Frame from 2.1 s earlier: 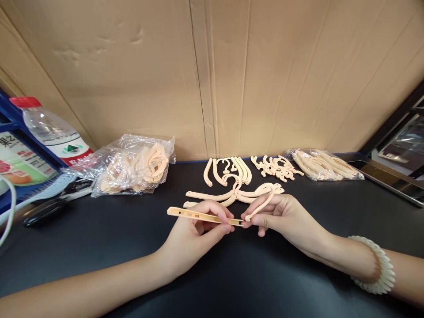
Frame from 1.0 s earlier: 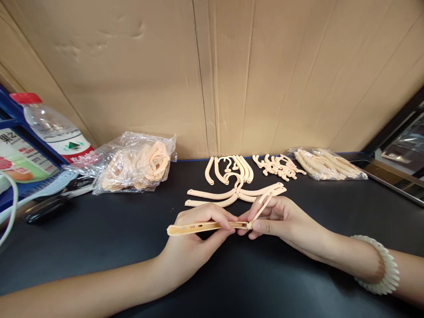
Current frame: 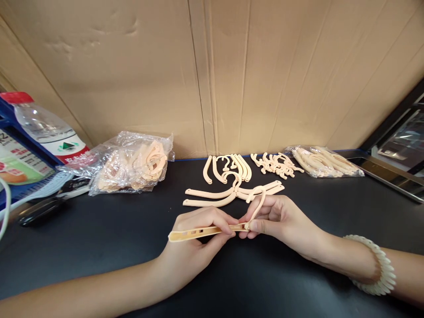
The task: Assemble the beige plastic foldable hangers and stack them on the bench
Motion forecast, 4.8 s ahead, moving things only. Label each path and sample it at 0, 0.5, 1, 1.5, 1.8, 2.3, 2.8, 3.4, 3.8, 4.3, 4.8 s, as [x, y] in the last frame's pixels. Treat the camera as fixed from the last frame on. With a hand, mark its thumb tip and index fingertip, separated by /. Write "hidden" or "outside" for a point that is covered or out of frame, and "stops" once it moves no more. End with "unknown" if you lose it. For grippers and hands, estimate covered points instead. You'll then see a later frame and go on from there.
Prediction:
beige plastic hanger arm: [207, 231] [205, 218] [205, 209] [204, 208] [205, 210] [203, 209] [203, 209] [202, 209] [201, 207] [200, 206] [200, 209]
beige plastic hanger hook: [260, 200] [266, 203] [263, 199] [251, 187] [232, 185] [231, 185] [231, 186] [230, 185] [229, 185] [229, 189] [225, 203]
beige plastic hanger arm: [248, 167] [248, 167] [248, 167] [248, 167] [248, 167] [248, 167] [250, 168] [265, 149] [260, 171] [259, 185] [256, 193]
left hand: [233, 229]/[235, 239] [235, 226]/[230, 229] [234, 220]/[223, 220] [232, 219]/[220, 217] [234, 221]/[218, 217] [234, 219]/[218, 218] [234, 219]/[220, 218] [233, 218]/[219, 217] [233, 218]/[222, 212] [236, 224]/[232, 214] [238, 226]/[236, 224]
right hand: [245, 227]/[249, 222] [245, 224]/[247, 224] [246, 221]/[245, 226] [258, 196]/[249, 192] [255, 212]/[241, 208] [256, 169]/[250, 174] [258, 170]/[252, 177] [275, 156]/[271, 153] [277, 172]/[268, 179] [250, 214]/[242, 202] [245, 220]/[237, 209]

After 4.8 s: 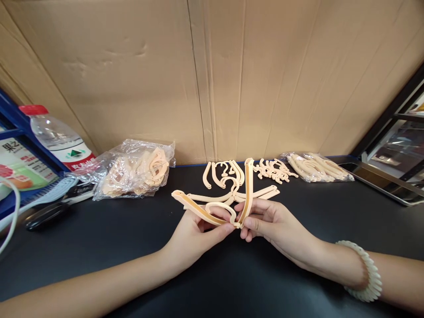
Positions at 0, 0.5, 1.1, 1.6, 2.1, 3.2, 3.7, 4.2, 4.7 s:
beige plastic hanger arm: [200, 212] [203, 217] [203, 217] [202, 210] [200, 205] [218, 213] [215, 212] stops
beige plastic hanger hook: [224, 206] [225, 215] [226, 218] [229, 200] [224, 193] [242, 180] [239, 183] stops
beige plastic hanger arm: [249, 194] [254, 196] [251, 198] [249, 199] [264, 203] [265, 205] [260, 205] stops
left hand: [236, 227]/[233, 225] [238, 228]/[239, 229] [236, 229]/[239, 233] [235, 225]/[232, 225] [233, 219]/[226, 217] [210, 216]/[213, 220] [204, 209]/[200, 215] [213, 216]/[220, 205] [211, 214]/[221, 203]
right hand: [242, 221]/[235, 212] [243, 221]/[235, 214] [240, 223]/[234, 219] [236, 231]/[233, 226] [246, 218]/[247, 216] [273, 205]/[274, 205] [271, 202]/[269, 203] [270, 203]/[261, 202] [274, 203]/[258, 182]

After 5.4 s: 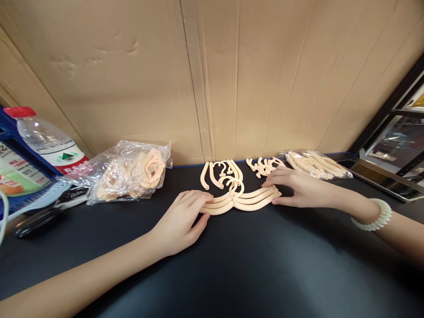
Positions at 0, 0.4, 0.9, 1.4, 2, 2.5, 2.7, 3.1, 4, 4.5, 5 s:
beige plastic hanger arm: [212, 178] [212, 178] [212, 178] [212, 178] [212, 178] [212, 178] [212, 178] [212, 178] [212, 178] [214, 182] [213, 155]
beige plastic hanger hook: [222, 166] [222, 166] [222, 166] [222, 166] [222, 166] [222, 166] [222, 166] [222, 166] [222, 166] [220, 170] [229, 156]
left hand: [205, 214]/[216, 204] [205, 214]/[217, 206] [206, 214]/[217, 207] [205, 213]/[217, 207] [203, 213]/[214, 204] [202, 214]/[216, 204] [203, 213]/[215, 204] [197, 199]/[202, 195] [207, 177]/[206, 171] [217, 172]/[209, 173] [209, 164]/[202, 171]
right hand: [273, 199]/[264, 191] [272, 198]/[259, 188] [252, 218]/[238, 192] [269, 197]/[259, 189] [273, 196]/[264, 186] [275, 194]/[269, 190] [273, 190]/[268, 188] [276, 176]/[275, 181] [228, 168]/[227, 169] [221, 174]/[222, 172] [226, 162]/[236, 157]

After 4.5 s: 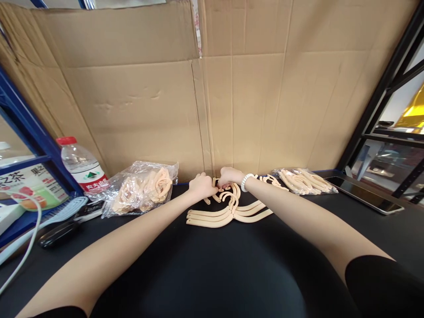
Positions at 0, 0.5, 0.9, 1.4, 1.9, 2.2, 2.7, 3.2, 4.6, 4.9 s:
beige plastic hanger arm: [216, 197] [215, 174] [210, 194] [210, 218] [214, 224] [214, 225] [211, 220] [210, 216] [215, 218] [213, 219]
beige plastic hanger hook: [221, 185] [228, 174] [240, 166] [254, 200] [249, 203] [248, 202] [251, 204] [249, 211] [228, 212] [226, 212]
left hand: [218, 188]/[212, 189] [212, 181]/[205, 187] [220, 189]/[214, 197] [218, 220]/[218, 220] [222, 228]/[224, 228] [223, 228]/[225, 228] [223, 224]/[222, 224] [222, 217]/[215, 217] [225, 216]/[222, 225] [226, 216]/[221, 228]
right hand: [222, 190]/[223, 188] [226, 179]/[235, 175] [239, 176]/[248, 182] [247, 223]/[246, 224] [246, 230]/[246, 229] [244, 231]/[245, 228] [240, 224]/[245, 225] [240, 230]/[239, 233] [262, 190]/[253, 185] [249, 192]/[241, 193]

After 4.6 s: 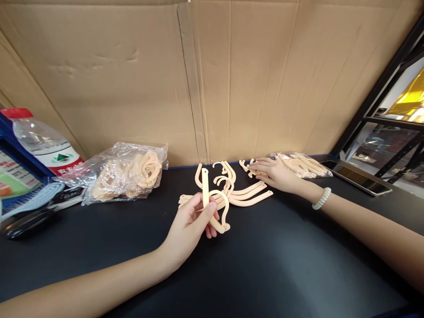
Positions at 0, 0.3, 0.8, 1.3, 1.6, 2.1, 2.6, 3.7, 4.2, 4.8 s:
beige plastic hanger arm: [207, 205] [206, 206] [206, 207] [194, 194] [184, 202] [194, 216] [190, 213] [194, 210] [194, 211] [197, 212]
beige plastic hanger hook: [223, 198] [222, 198] [221, 201] [235, 207] [225, 192] [242, 207] [219, 194] [216, 206] [216, 213] [222, 212]
beige plastic hanger arm: [233, 172] [233, 172] [237, 175] [248, 166] [255, 165] [243, 191] [250, 185] [253, 189] [249, 194] [246, 200]
left hand: [219, 201]/[216, 210] [219, 202]/[214, 214] [216, 202]/[216, 213] [214, 194]/[206, 203] [219, 201]/[203, 206] [237, 229]/[233, 224] [229, 217]/[227, 220] [229, 223]/[226, 222] [230, 229]/[229, 228] [236, 231]/[231, 231]
right hand: [257, 175]/[248, 170] [243, 177]/[235, 177] [239, 174]/[238, 178] [264, 173]/[255, 174] [260, 178]/[255, 176] [243, 218]/[241, 225] [252, 203]/[241, 171] [246, 207]/[238, 206] [245, 211]/[235, 210] [243, 214]/[234, 217]

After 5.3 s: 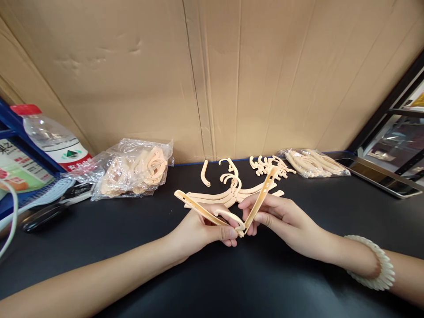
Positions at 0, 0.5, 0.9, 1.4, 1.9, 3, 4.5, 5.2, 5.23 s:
beige plastic hanger arm: [204, 212] [201, 217] [200, 213] [193, 202] [212, 207] [214, 210] [213, 211] stops
beige plastic hanger hook: [231, 215] [228, 217] [230, 199] [225, 180] [246, 172] [237, 182] stops
beige plastic hanger arm: [261, 199] [264, 199] [263, 201] [267, 195] [272, 195] [259, 203] stops
left hand: [244, 234]/[240, 233] [244, 231]/[242, 230] [240, 220]/[235, 221] [227, 200]/[222, 204] [208, 205]/[203, 206] [204, 207]/[197, 213] [204, 206]/[206, 203] [188, 193]/[197, 195] [188, 193]/[195, 196]
right hand: [254, 212]/[241, 210] [253, 214]/[248, 220] [251, 216]/[247, 214] [258, 203]/[259, 200] [280, 200]/[279, 192] [270, 198]/[272, 198] [274, 193]/[275, 197] [277, 182]/[292, 188] [277, 182]/[293, 189]

